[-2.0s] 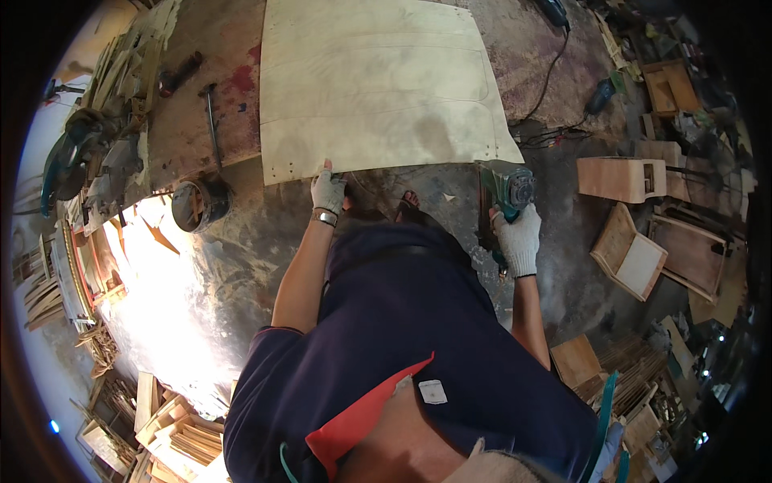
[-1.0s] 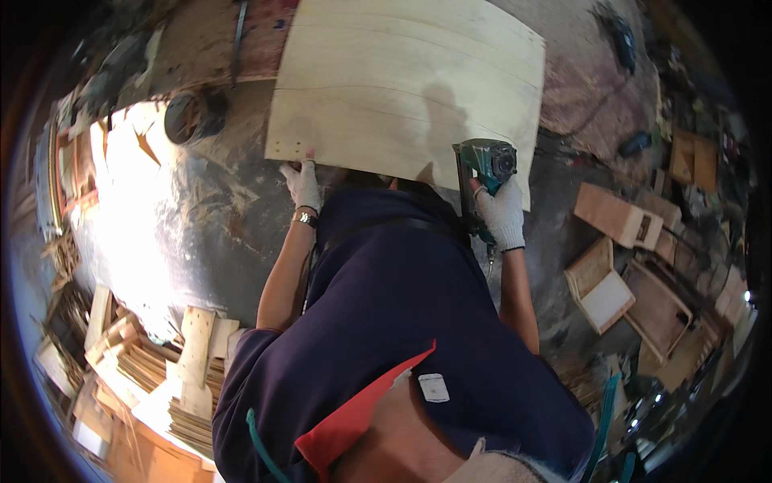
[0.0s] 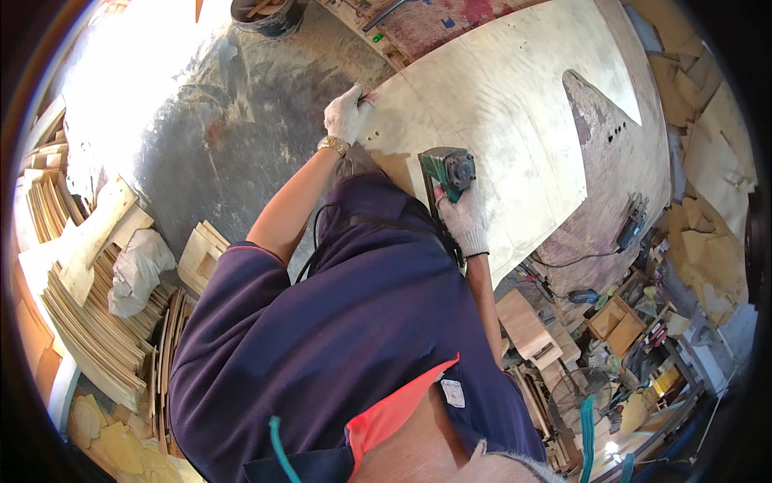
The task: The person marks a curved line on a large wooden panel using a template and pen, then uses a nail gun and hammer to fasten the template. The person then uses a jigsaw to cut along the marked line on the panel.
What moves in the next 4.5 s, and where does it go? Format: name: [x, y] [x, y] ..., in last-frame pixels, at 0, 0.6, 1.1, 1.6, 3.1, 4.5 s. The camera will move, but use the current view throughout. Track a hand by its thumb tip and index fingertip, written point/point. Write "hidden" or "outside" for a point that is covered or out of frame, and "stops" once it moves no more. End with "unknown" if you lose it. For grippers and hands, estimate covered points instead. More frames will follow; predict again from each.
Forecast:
teal pneumatic nail gun: [449, 179] [452, 178] [454, 185] [514, 152] [504, 156] [504, 156]
metal claw hammer: [386, 13] [386, 13] [386, 13] [386, 13] outside [310, 141]
left hand: [375, 98]/[359, 101] [379, 101]/[366, 104] [382, 106]/[363, 101] [350, 108]/[351, 111] [396, 144]/[359, 140] [386, 128]/[390, 140]
right hand: [438, 190]/[455, 175] [437, 191]/[452, 181] [435, 197]/[451, 195] [499, 166]/[536, 148] [430, 0]/[429, 4] [363, 126]/[349, 129]

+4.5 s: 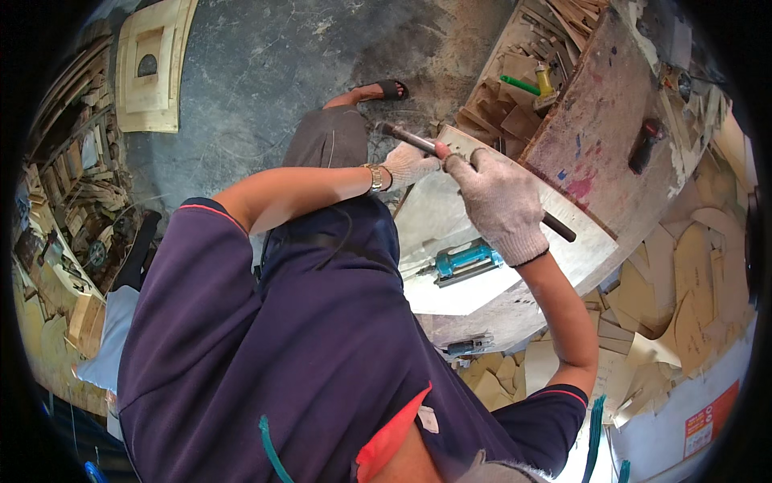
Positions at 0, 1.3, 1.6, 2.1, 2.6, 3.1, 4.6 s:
teal pneumatic nail gun: [467, 260] [467, 260] [467, 260] [467, 260] [467, 260] [481, 248] [477, 239]
metal claw hammer: [458, 167] [556, 81] [545, 99] [517, 142] [618, 145] hidden [604, 148]
left hand: [446, 158]/[430, 160] [444, 167]/[433, 156] [446, 163]/[435, 151] [442, 166]/[433, 156] [440, 133]/[435, 107] [438, 119]/[439, 116] [446, 86]/[460, 81]
right hand: [463, 172]/[451, 152] [559, 119]/[558, 92] [555, 133]/[551, 110] [526, 161]/[520, 142] [595, 169]/[610, 162] [460, 243]/[489, 256] [386, 290]/[389, 295]

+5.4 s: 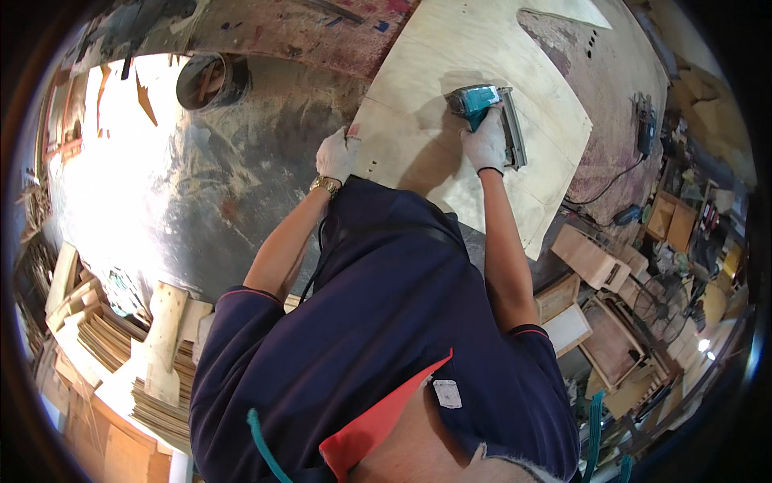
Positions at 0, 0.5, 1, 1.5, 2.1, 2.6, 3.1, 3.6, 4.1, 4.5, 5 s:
teal pneumatic nail gun: [486, 114] [446, 174] [472, 177] [539, 212] [545, 227] [540, 210] [439, 158] [437, 157] [508, 192] [593, 219] [612, 172]
left hand: [358, 127]/[349, 132] [360, 128]/[352, 136] [360, 128]/[351, 138] [345, 202]/[338, 205] [335, 199]/[332, 201] [339, 196]/[336, 196] [352, 194]/[350, 195] [354, 193]/[351, 188] [337, 187]/[333, 189] [311, 153]/[308, 157] [307, 152]/[302, 161]
right hand: [465, 129]/[502, 105] [442, 192]/[450, 182] [463, 191]/[469, 183] [530, 215]/[535, 212] [542, 221]/[540, 224] [529, 208]/[532, 209] [430, 167]/[447, 157] [427, 166]/[443, 153] [500, 204]/[511, 194] [587, 227]/[598, 218] [612, 178]/[621, 168]

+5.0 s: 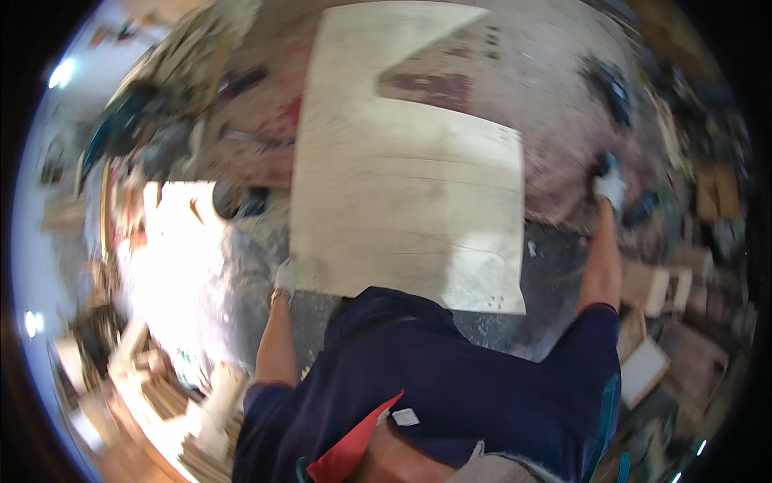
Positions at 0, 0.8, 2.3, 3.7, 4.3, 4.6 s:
teal pneumatic nail gun: [604, 169] [607, 186] stops
metal claw hammer: [251, 136] [251, 141] [482, 240] [471, 308] [386, 274] [357, 273]
left hand: [295, 250]/[300, 257] [278, 141]/[261, 149] [316, 232]/[310, 235] [308, 231]/[304, 233] [317, 235]/[315, 235] [323, 234]/[316, 237]
right hand: [608, 176]/[614, 157] [466, 267]/[476, 249] [469, 256]/[473, 258] [461, 314]/[462, 315] [405, 287]/[413, 289] [383, 286]/[392, 284]

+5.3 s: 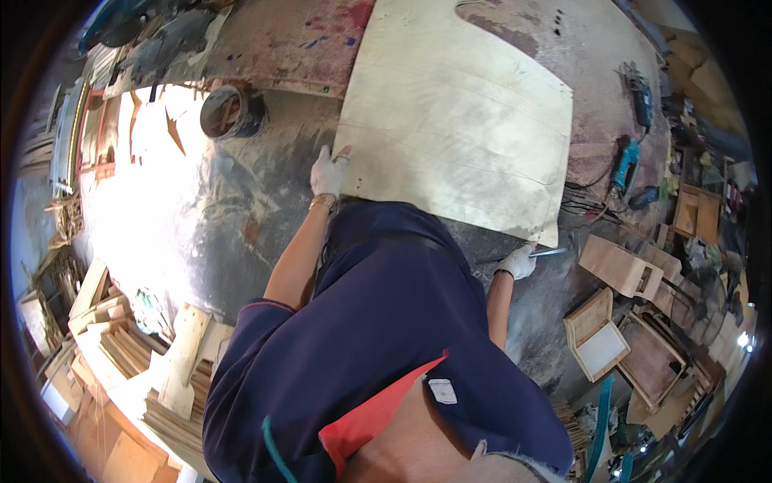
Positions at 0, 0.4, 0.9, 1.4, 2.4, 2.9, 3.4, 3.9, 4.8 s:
metal claw hammer: [531, 255] [542, 251] [604, 313] [560, 90] [361, 47] [359, 50] [355, 138] [387, 145] [383, 155]
notched plywood panel with template: [452, 109] [467, 105] [539, 93] [317, 66] [158, 91] [138, 132] [174, 103] [175, 106] [224, 122]
left hand: [349, 148]/[325, 147] [341, 147]/[326, 149] [439, 206]/[416, 93] [376, 373]/[66, 345] [82, 244]/[53, 276] [73, 244]/[44, 271] [58, 223]/[36, 253] [52, 225]/[33, 250] unknown
right hand: [534, 238]/[526, 240] [575, 249]/[567, 237] [668, 330]/[646, 322] [484, 134]/[469, 179] [372, 70]/[362, 92] [356, 83]/[355, 107] [353, 172]/[353, 165] [337, 180]/[342, 165] [389, 168]/[396, 164]

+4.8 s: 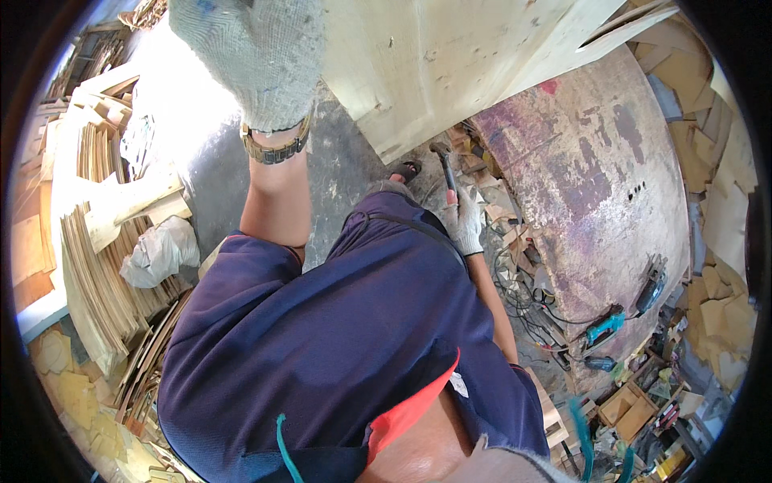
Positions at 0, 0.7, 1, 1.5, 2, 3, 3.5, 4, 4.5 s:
metal claw hammer: [449, 179] [426, 169] [425, 161] [487, 151] [458, 148] [495, 269] [449, 313] [429, 357] [542, 302]
notched plywood panel with template: [452, 51] [427, 55] [411, 54] [396, 46] [396, 46] [458, 48] [539, 185] [535, 157] [535, 157]
right hand: [447, 191]/[450, 193] [426, 184]/[433, 182] [424, 181]/[430, 172] [476, 150]/[470, 157] [461, 144]/[445, 154] [527, 277]/[513, 266] [490, 342]/[482, 331] [447, 369]/[438, 358] [536, 309]/[528, 299]

